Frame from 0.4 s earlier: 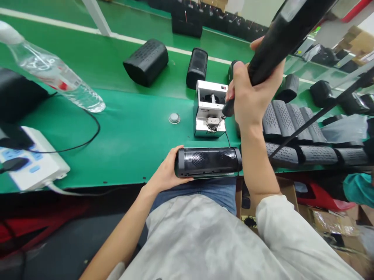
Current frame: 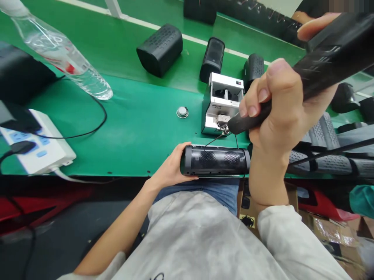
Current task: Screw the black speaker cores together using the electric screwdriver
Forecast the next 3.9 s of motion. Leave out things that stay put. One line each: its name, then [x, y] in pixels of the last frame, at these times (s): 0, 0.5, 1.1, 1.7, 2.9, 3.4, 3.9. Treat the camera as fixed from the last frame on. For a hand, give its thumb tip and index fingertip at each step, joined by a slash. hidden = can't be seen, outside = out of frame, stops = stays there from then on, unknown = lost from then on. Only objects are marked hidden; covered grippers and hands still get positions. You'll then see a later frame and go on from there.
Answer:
black electric screwdriver: [310, 74] [262, 68] [237, 95] [335, 55] [287, 68] [288, 92] [290, 118]
right hand: [301, 45]/[298, 37] [199, 107]/[212, 93] [189, 117]/[207, 100] [298, 33]/[318, 34] [260, 44]/[289, 38] unknown

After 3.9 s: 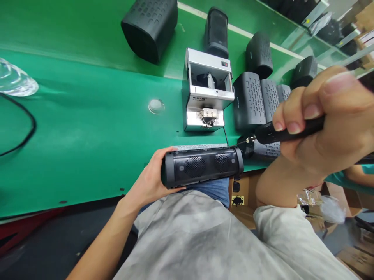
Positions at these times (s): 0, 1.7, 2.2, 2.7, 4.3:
black electric screwdriver: [304, 126] hidden hidden outside hidden
left hand: [186, 184]/[176, 149] [185, 141]/[186, 151] [187, 147]/[190, 148] [192, 144]/[182, 147] [185, 191]/[168, 142]

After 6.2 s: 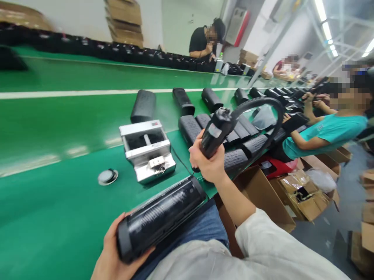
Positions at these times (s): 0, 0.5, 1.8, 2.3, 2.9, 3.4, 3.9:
black electric screwdriver: [213, 138] [210, 131] [163, 107] [131, 174] hidden outside [206, 155]
black speaker with mesh face: [162, 218] [162, 211] [175, 207] [174, 213] [171, 223] [166, 222] [176, 208]
left hand: [148, 236]/[124, 210] [150, 236]/[122, 207] [163, 240]/[132, 205] [170, 240]/[127, 209] [172, 234]/[131, 213] [174, 237]/[141, 206] [166, 235]/[133, 208]
right hand: [186, 145]/[198, 142] [185, 149]/[195, 137] [132, 123]/[149, 108] unknown

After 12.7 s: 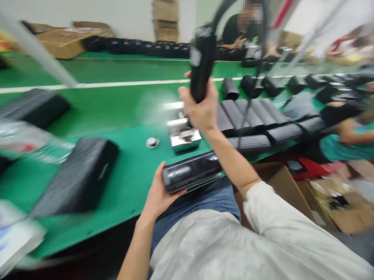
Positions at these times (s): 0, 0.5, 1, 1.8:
black electric screwdriver: [200, 70] [238, 77] [305, 133] [274, 83]
right hand: [172, 89]/[181, 84] [212, 107]/[213, 88] [273, 133]/[279, 120] [251, 59]/[228, 78]

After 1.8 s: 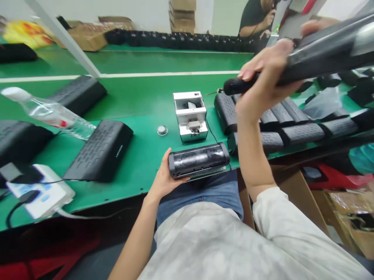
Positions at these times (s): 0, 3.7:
black electric screwdriver: [304, 62] [324, 179]
black speaker with mesh face: [199, 160] [197, 77]
left hand: [188, 177]/[170, 149] [174, 100]/[198, 113]
right hand: [277, 31]/[247, 59] [320, 182]/[314, 171]

